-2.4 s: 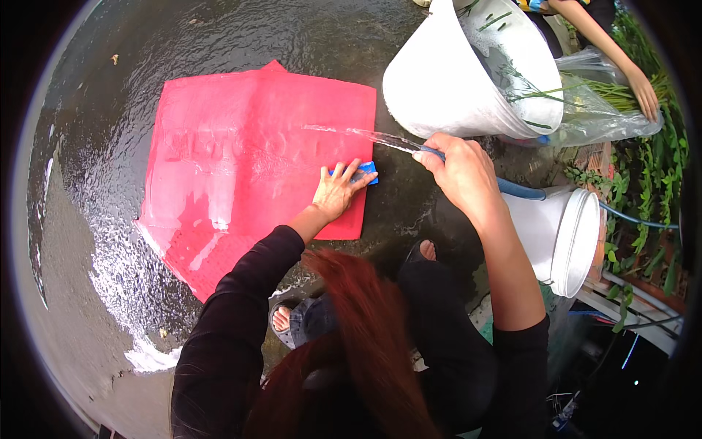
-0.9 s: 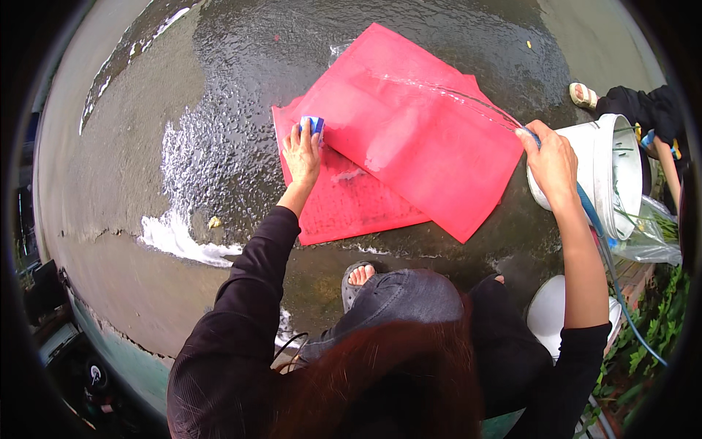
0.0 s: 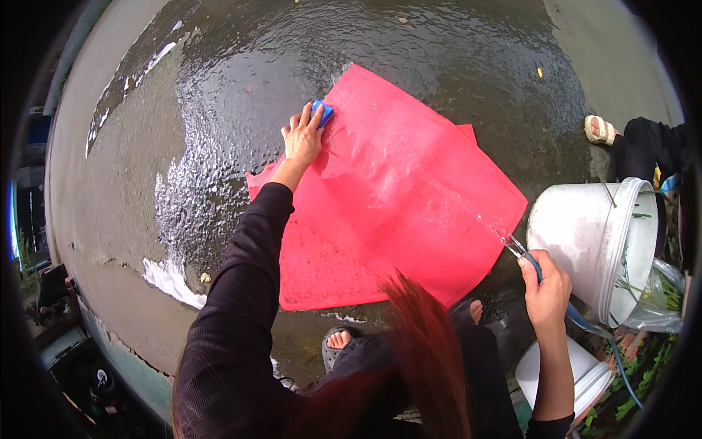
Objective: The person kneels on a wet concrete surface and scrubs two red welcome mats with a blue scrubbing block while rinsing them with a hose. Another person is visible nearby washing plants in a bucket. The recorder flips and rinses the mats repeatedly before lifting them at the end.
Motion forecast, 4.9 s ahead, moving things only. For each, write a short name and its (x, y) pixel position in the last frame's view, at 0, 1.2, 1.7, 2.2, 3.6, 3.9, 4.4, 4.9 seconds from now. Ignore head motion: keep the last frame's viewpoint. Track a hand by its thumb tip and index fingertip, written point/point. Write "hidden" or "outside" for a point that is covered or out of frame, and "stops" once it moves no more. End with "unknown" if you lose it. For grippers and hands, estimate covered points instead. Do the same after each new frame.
blue scrubbing brush: (319, 116) hidden hidden hidden (334, 315) (334, 315) (319, 316) (324, 340)
blue water hose: (573, 313) (549, 341) (513, 310) (519, 304) (574, 348) (577, 346) (551, 337) (549, 345)
left hand: (321, 131)/(322, 108) (380, 233)/(382, 217) (377, 173)/(377, 173) (399, 180)/(412, 186) (416, 189)/(418, 182) (350, 195)/(350, 182) (340, 267)/(338, 248) (347, 222)/(344, 223)
right hand: (527, 261)/(532, 260) (508, 306)/(504, 299) (448, 298)/(443, 292) (463, 292)/(455, 288) (555, 289)/(560, 288) (545, 291)/(553, 286) (478, 295)/(485, 288) (483, 296)/(491, 281)

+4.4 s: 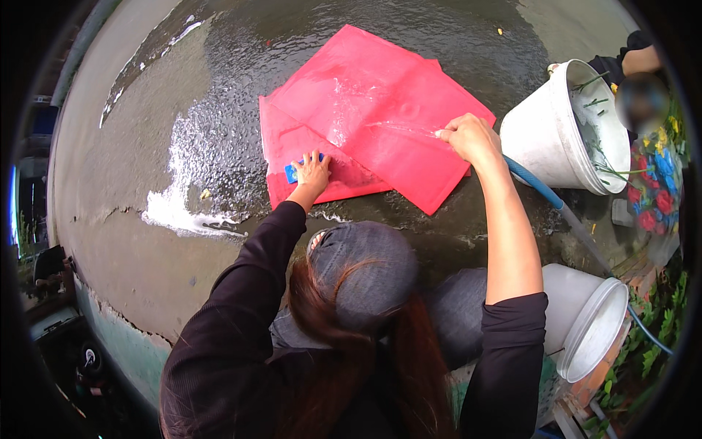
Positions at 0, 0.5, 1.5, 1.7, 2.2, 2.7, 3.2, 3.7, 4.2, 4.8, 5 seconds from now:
red welcome mat: (378, 112) (377, 111) (283, 22) (353, 25) (389, 98) (390, 98) (390, 100) stops
blue scrubbing brush: (303, 168) (303, 162) (303, 162) (303, 162) (303, 162) (303, 162) (303, 162) (292, 156) (279, 168) (267, 159) (268, 158)
blue water hose: (533, 182) (529, 177) (577, 211) (589, 222) (579, 222) (567, 203) (567, 199) (548, 177) (512, 152) (567, 189) (570, 200)
left hand: (328, 175)/(327, 158) (335, 138)/(333, 143) outside (390, 10)/(383, 4) (438, 142)/(441, 123) (332, 146)/(304, 132) (306, 127)/(296, 121) (296, 153)/(278, 147) (278, 165)/(265, 159) (288, 175)/(267, 153) (288, 174)/(268, 152)
right hand: (440, 134)/(449, 136) (439, 117)/(447, 115) (525, 113)/(532, 115) (545, 112)/(552, 116) (528, 139)/(533, 141) (515, 126)/(521, 129) (515, 115)/(521, 121) (486, 101)/(492, 105) (420, 97)/(429, 96) (522, 107)/(528, 113) (524, 125)/(531, 132)

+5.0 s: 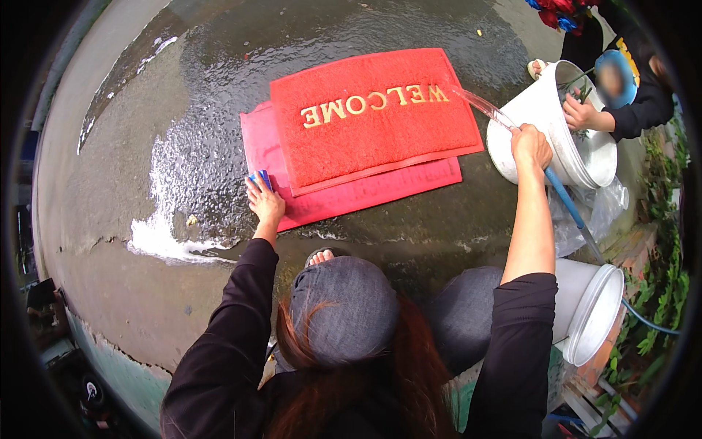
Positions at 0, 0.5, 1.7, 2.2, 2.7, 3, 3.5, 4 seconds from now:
blue scrubbing brush: (260, 183) (259, 185) (256, 185) (257, 185) (258, 185) (269, 183) (379, 199) (375, 210)
blue water hose: (564, 198) (531, 184) (518, 165) (566, 188) (577, 209) (569, 207) (527, 188) (509, 185)
left hand: (276, 194)/(254, 173) (277, 194)/(253, 173) (272, 189)/(251, 173) (271, 189)/(250, 174) (269, 189)/(249, 173) (279, 189)/(262, 169) (379, 212)/(379, 185) (298, 171)/(283, 171)
right hand: (515, 129)/(521, 134) (450, 137)/(458, 140) (420, 94)/(429, 97) (514, 103)/(522, 109) (527, 140)/(535, 146) (503, 151)/(514, 152) (421, 154)/(431, 155) (399, 144)/(408, 143)

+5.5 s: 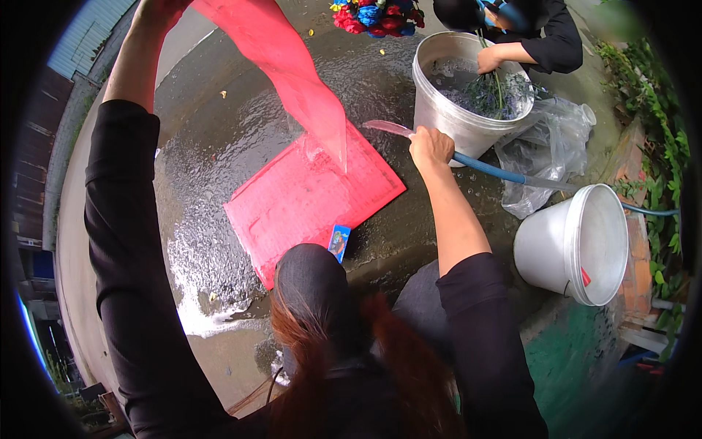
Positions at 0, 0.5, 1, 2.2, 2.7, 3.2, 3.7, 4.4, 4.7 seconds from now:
red welcome mat: (291, 71) (243, 76) (204, 50) (225, 60) (241, 66) (240, 72) (245, 100) (235, 221) (235, 221)
blue water hose: (489, 169) (484, 174) (486, 173) (484, 178) (482, 182) (483, 177) (483, 171) (473, 167) (490, 171)
left hand: outside (143, 3)/outside (93, 24)/(103, 15) (128, 30)/(136, 25) (141, 23)/(149, 18) (149, 11)/(157, 5) (152, 120)/(153, 116) (283, 253)/(274, 238) (366, 202)/(364, 190)
right hand: (415, 138)/(419, 142) (409, 150)/(417, 150) (408, 147)/(418, 148) (412, 154)/(416, 155) (409, 158)/(414, 158) (407, 154)/(418, 153) (403, 143)/(415, 142) (391, 150)/(404, 150) (411, 147)/(422, 145)

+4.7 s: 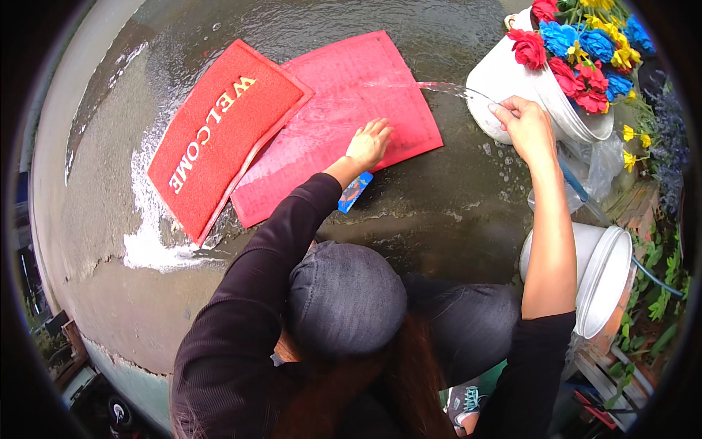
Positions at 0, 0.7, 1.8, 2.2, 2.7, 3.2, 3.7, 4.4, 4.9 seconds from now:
red welcome mat: (335, 123) (340, 121) (378, 144) (379, 144) (353, 136) (351, 130) stops
blue scrubbing brush: (354, 191) (354, 191) (354, 191) (354, 191) (354, 191) (380, 227) (356, 136) (308, 55) (266, 100)
blue water hose: (571, 180) (580, 196) (576, 175) (570, 183) (559, 171) (528, 166) (490, 156) stops
left hand: (390, 145)/(391, 130) (425, 111)/(418, 99) (278, 149)/(258, 158) (281, 135)/(273, 136) (263, 95)/(257, 91) (372, 243)/(387, 216) (355, 148)/(342, 125) (297, 154)/(273, 127) (294, 159)/(271, 129)
right hand: (494, 107)/(502, 110) (525, 125)/(532, 125) (498, 91)/(506, 96) (470, 110)/(477, 115) (459, 104)/(467, 108) (445, 128)/(455, 128) (358, 136)/(377, 122) (298, 75)/(304, 50) (267, 111)/(262, 87)

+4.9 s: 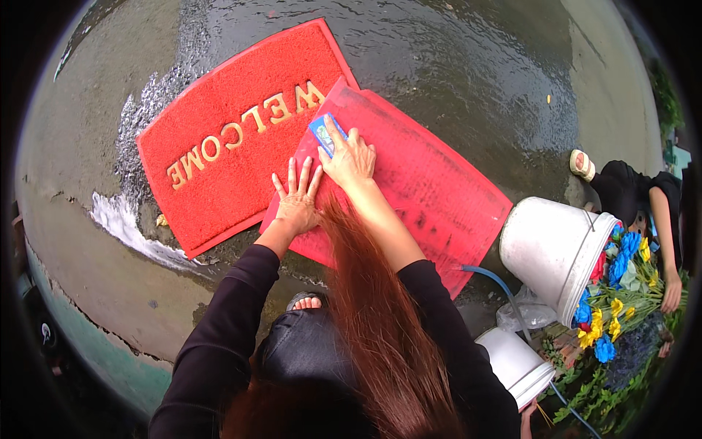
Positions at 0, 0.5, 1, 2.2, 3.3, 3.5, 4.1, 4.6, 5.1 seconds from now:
blue scrubbing brush: (329, 135) (395, 122) (394, 125) (407, 124) (490, 223) (429, 191) (492, 233) (512, 211) (474, 185)
right hand: (324, 147)/(331, 113) (382, 125)/(410, 108) (383, 134)/(413, 116) (395, 135)/(420, 113) (469, 213)/(495, 213) (423, 203)/(452, 191) (478, 232)/(502, 228) (497, 212)/(518, 210) (449, 182)/(476, 176)

